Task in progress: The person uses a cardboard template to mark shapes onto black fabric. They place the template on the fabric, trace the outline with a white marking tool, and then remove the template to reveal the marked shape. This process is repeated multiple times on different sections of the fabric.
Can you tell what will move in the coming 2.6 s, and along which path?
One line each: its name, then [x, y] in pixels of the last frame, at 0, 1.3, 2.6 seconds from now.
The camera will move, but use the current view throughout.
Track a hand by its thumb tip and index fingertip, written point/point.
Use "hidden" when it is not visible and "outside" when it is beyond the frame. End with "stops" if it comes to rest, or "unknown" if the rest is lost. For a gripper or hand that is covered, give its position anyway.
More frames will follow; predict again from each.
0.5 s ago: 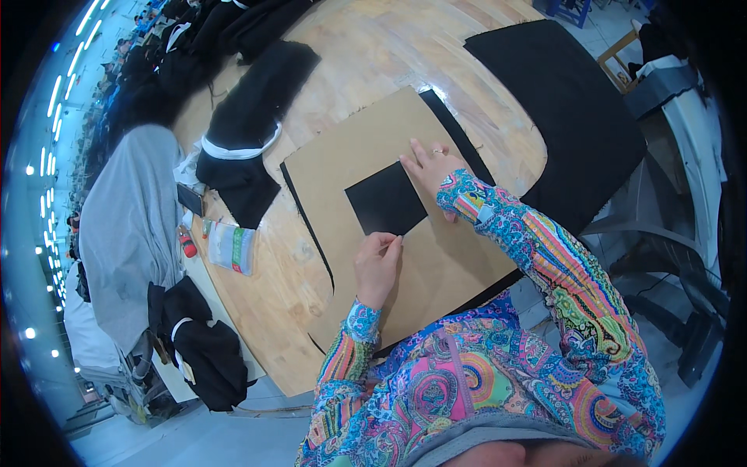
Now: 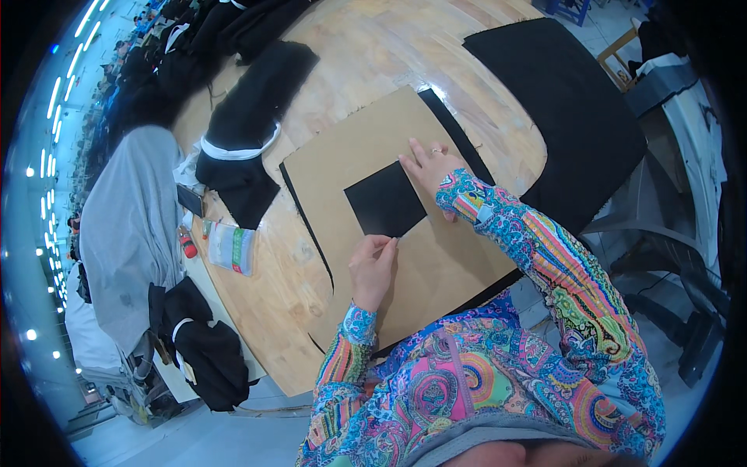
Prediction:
small white marking chalk: [396, 239] [395, 164] [395, 164]
left hand: [393, 242]/[388, 242] [392, 167]/[389, 167] [391, 170]/[388, 169]
right hand: [456, 211]/[404, 157] [426, 185]/[402, 160] [454, 206]/[403, 155]

